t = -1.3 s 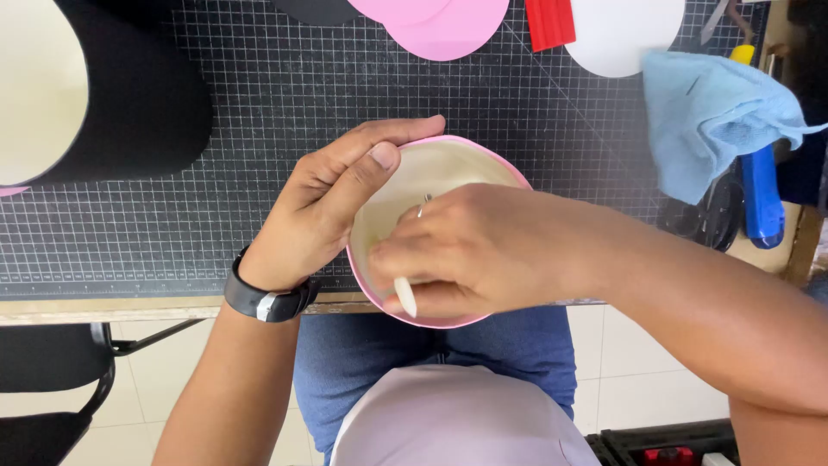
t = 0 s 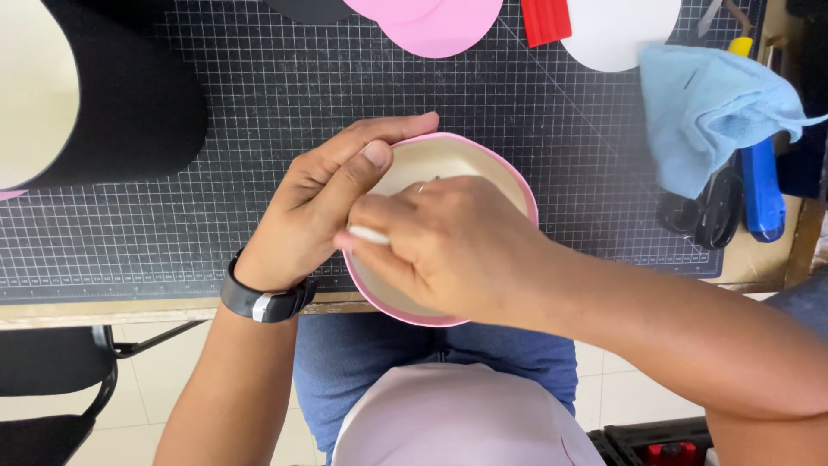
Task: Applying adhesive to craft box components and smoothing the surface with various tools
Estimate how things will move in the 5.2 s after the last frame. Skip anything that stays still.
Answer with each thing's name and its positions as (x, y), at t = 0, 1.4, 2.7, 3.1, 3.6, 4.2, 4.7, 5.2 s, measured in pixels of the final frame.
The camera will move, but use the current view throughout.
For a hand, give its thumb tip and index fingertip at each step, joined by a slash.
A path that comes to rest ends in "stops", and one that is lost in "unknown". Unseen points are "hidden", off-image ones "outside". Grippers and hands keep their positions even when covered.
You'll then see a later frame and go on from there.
pink cylindrical box: (440, 229) (430, 234) (426, 236) (422, 238) (423, 234) (418, 238) (441, 227) (444, 226)
white bone folder: (373, 237) (409, 228) (456, 194) (490, 239) (495, 193) (509, 211) (510, 216) (501, 207)
left hand: (384, 148)/(428, 123) (381, 152)/(432, 126) (378, 156)/(429, 129) (375, 156)/(427, 132) (375, 153)/(426, 129) (377, 157)/(427, 121) (414, 157)/(474, 110) (409, 160)/(474, 109)
right hand: (348, 239)/(367, 232) (445, 217)/(398, 233) (443, 203)/(446, 190) (481, 250)/(484, 242) (483, 208)/(490, 200) (502, 216)/(492, 214) (504, 216)/(489, 212) (492, 210)/(484, 212)

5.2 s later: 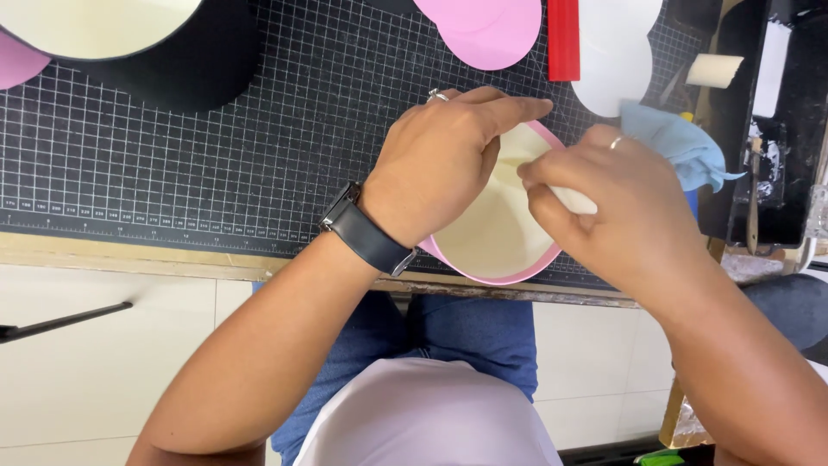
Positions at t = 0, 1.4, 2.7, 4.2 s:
white bone folder: (549, 189) (552, 225) (553, 201) (507, 178)
left hand: (478, 137)/(544, 104) (478, 139)/(542, 102) (480, 136)/(543, 99) (475, 131)/(512, 102)
right hand: (541, 191)/(531, 193) (539, 220)/(526, 222) (534, 203)/(526, 192) (480, 169)/(485, 173)

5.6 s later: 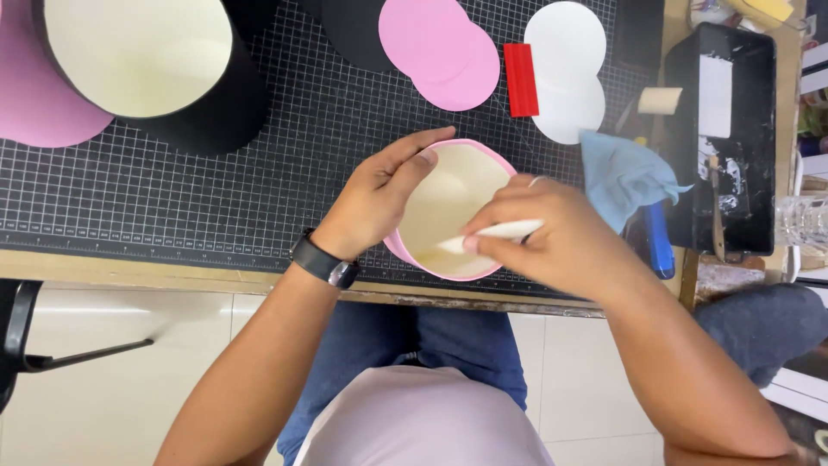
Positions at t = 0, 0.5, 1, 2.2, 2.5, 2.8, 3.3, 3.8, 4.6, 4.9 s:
pink cylindrical box: (453, 210) (466, 215) (495, 171) (509, 176) (510, 180) (501, 178) (501, 180) (502, 182) (496, 181) (495, 173)
white bone folder: (481, 238) (526, 207) (592, 197) (559, 230) (520, 258) (537, 244) (535, 244) (543, 235) (516, 238) (503, 232)
left hand: (428, 153)/(454, 135) (388, 197)/(401, 158) (456, 212)/(429, 104) (486, 225)/(440, 113) (483, 231)/(443, 116) (468, 228)/(428, 115) (469, 240)/(430, 120) (468, 242)/(428, 120) (455, 236)/(418, 132) (451, 232)/(417, 127)
right hand: (463, 243)/(462, 243) (516, 213)/(521, 196) (580, 198)/(586, 180) (548, 215)/(545, 209) (507, 250)/(509, 239) (531, 239)/(523, 233) (527, 236)/(517, 232) (535, 225)/(527, 225) (499, 226)/(496, 224) (487, 216)/(483, 211)

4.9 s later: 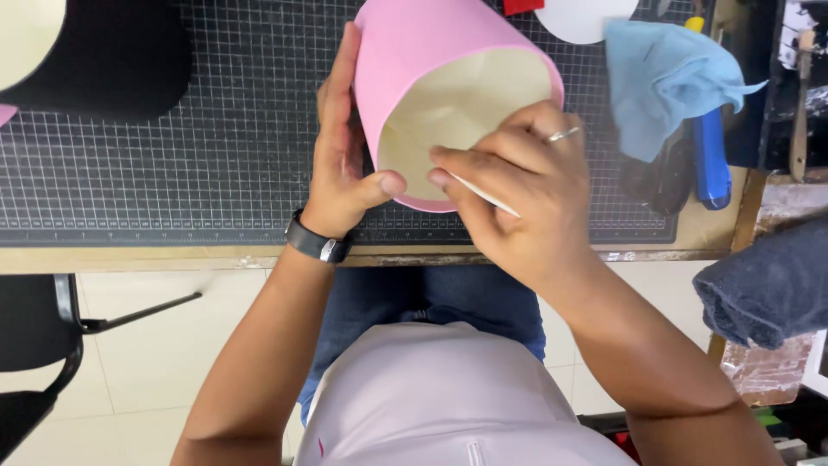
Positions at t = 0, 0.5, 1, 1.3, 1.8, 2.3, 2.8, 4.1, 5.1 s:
pink cylindrical box: (455, 97) (443, 100) (443, 100) (443, 102) (444, 101) (441, 101) (444, 94) (446, 100) (435, 90)
white bone folder: (461, 181) (446, 180) (445, 156) (445, 171) (441, 182) (464, 192) (511, 173) (467, 192) (442, 184)
left hand: (401, 186)/(345, 44) (384, 182)/(343, 40) (383, 183)/(344, 41) (388, 187)/(342, 41) (391, 194)/(343, 50) (392, 190)/(337, 47) (425, 169)/(340, 28) (428, 188)/(343, 34) (400, 169)/(331, 38)
right hand: (438, 162)/(432, 156) (437, 160)/(426, 158) (429, 141)/(428, 135) (439, 158)/(431, 153) (427, 167)/(420, 155) (461, 184)/(449, 172) (505, 154)/(492, 147) (465, 186)/(448, 179) (428, 167)/(406, 159)

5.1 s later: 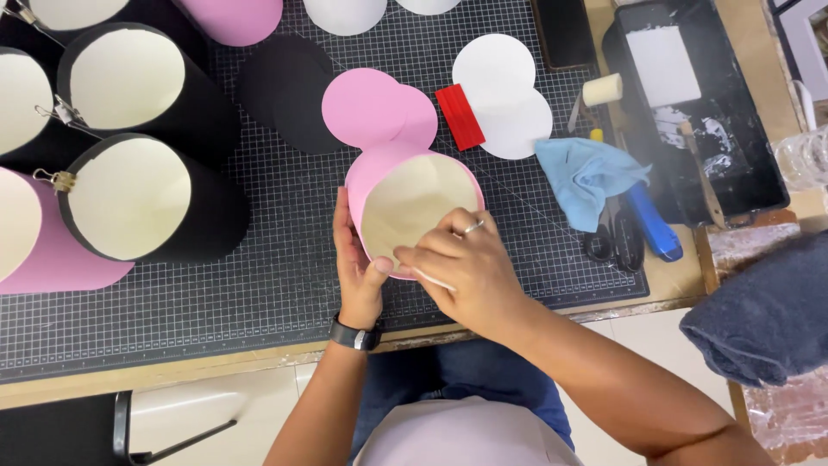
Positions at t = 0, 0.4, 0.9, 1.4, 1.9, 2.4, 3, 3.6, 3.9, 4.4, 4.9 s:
pink cylindrical box: (415, 210) (415, 213) (399, 209) (394, 215) (411, 214) (403, 224) (401, 241) stops
white bone folder: (420, 272) (418, 267) (558, 260) (530, 184) (521, 181) (512, 177) stops
left hand: (391, 266)/(341, 192) (394, 268)/(337, 193) (356, 260)/(327, 190) (296, 322)/(304, 178) (333, 311)/(310, 186) (414, 354)/(321, 227) (422, 414)/(430, 404) (410, 370)/(409, 373) (415, 393)/(413, 388) unknown
right hand: (408, 261)/(392, 259) (418, 255)/(391, 252) (539, 270)/(530, 259) (523, 210)/(524, 200) (524, 224)/(515, 209) (445, 286)/(450, 176) (463, 405)/(458, 407) (447, 368)/(459, 372) (453, 375)/(458, 376) (563, 436)/(566, 446) (592, 436)/(592, 460)

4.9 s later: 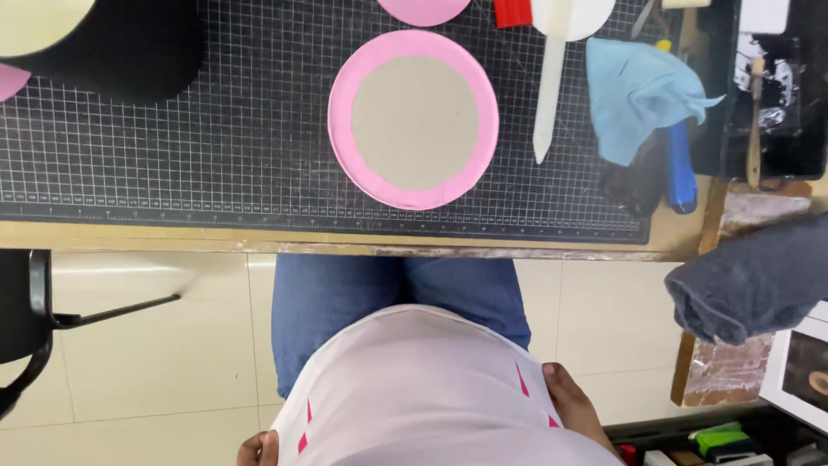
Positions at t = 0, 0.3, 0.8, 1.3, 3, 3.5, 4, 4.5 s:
pink cylindrical box: (413, 120) (413, 120) (413, 120) (413, 120) hidden hidden (383, 126) (409, 135)
wooden glue brush: (756, 123) (756, 123) (756, 123) (756, 123) outside (806, 1) outside outside
right hand: (548, 365)/(541, 384) (536, 359)/(533, 363) (484, 329)/(494, 320) (481, 288)/(492, 286) outside outside outside outside/(816, 89)

